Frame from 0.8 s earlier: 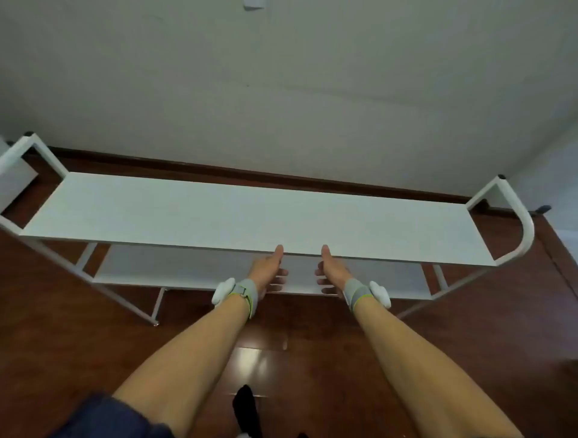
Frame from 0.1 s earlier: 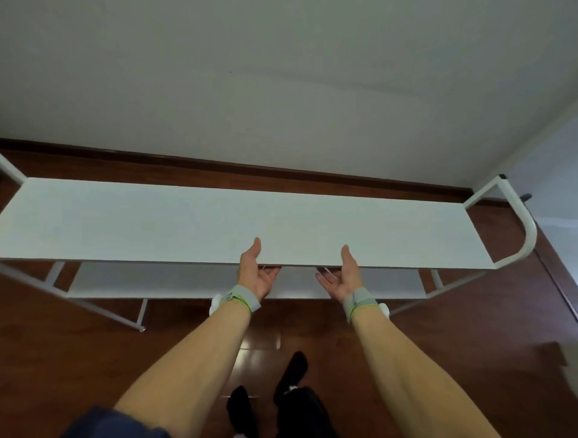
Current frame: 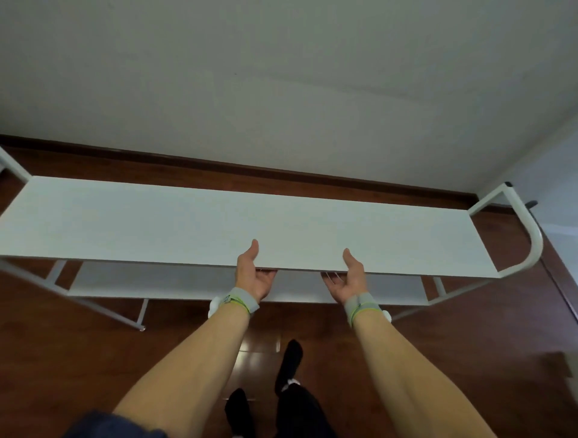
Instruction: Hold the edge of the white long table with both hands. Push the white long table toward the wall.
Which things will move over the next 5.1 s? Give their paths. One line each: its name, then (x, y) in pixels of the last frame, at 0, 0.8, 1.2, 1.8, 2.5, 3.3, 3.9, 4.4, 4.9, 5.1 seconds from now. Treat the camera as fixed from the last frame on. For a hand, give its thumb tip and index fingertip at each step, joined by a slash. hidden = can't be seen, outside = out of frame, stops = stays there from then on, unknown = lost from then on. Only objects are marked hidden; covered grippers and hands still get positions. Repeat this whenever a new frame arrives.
white long table with shelves: (251, 229) (271, 198) (285, 187) (295, 161) (279, 105) (294, 77) (290, 57) (277, 50) (272, 42) (274, 42)
left hand: (263, 241)/(268, 242) (261, 207)/(266, 202) (266, 193)/(271, 191) (280, 163)/(283, 161) (264, 112)/(271, 112) (281, 81)/(286, 79) (278, 62)/(282, 62) (266, 58)/(270, 57) (262, 50)/(267, 48) (264, 49)/(269, 47)
right hand: (340, 249)/(333, 253) (351, 212)/(344, 207) (355, 199)/(347, 194) (366, 174)/(362, 167) (344, 126)/(343, 122) (348, 94)/(346, 89) (341, 72)/(341, 67) (325, 66)/(324, 63) (319, 60)/(319, 56) (320, 61)/(319, 57)

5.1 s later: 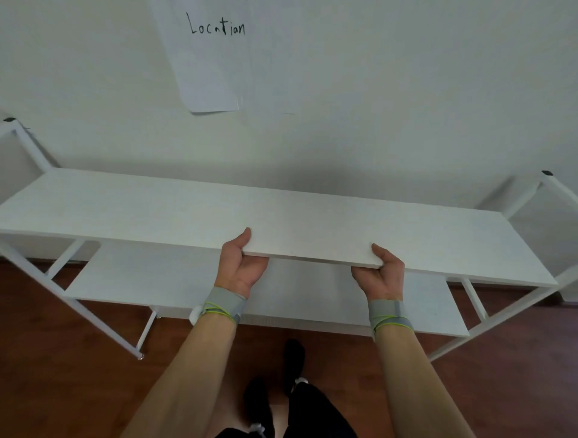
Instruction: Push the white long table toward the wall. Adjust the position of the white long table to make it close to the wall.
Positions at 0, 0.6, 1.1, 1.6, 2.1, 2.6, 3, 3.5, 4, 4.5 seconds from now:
white long table with shelves: (275, 223) (277, 217) (277, 217) (278, 212) (276, 209) (271, 211) (270, 212) (271, 219) (270, 229) (269, 233)
left hand: (256, 229)/(265, 224) (263, 227)/(268, 221) (269, 235)/(267, 224) (270, 235)/(267, 225) (269, 234)/(266, 226) (265, 237)/(262, 228) (264, 237)/(261, 227) (264, 237)/(263, 229) (264, 247)/(264, 241) (261, 252)/(258, 247)
right hand: (365, 245)/(363, 236) (363, 240)/(360, 231) (361, 244)/(360, 233) (359, 242)/(360, 230) (356, 239)/(359, 226) (352, 241)/(353, 228) (356, 235)/(353, 225) (360, 237)/(358, 231) (363, 247)/(358, 241) (365, 253)/(362, 246)

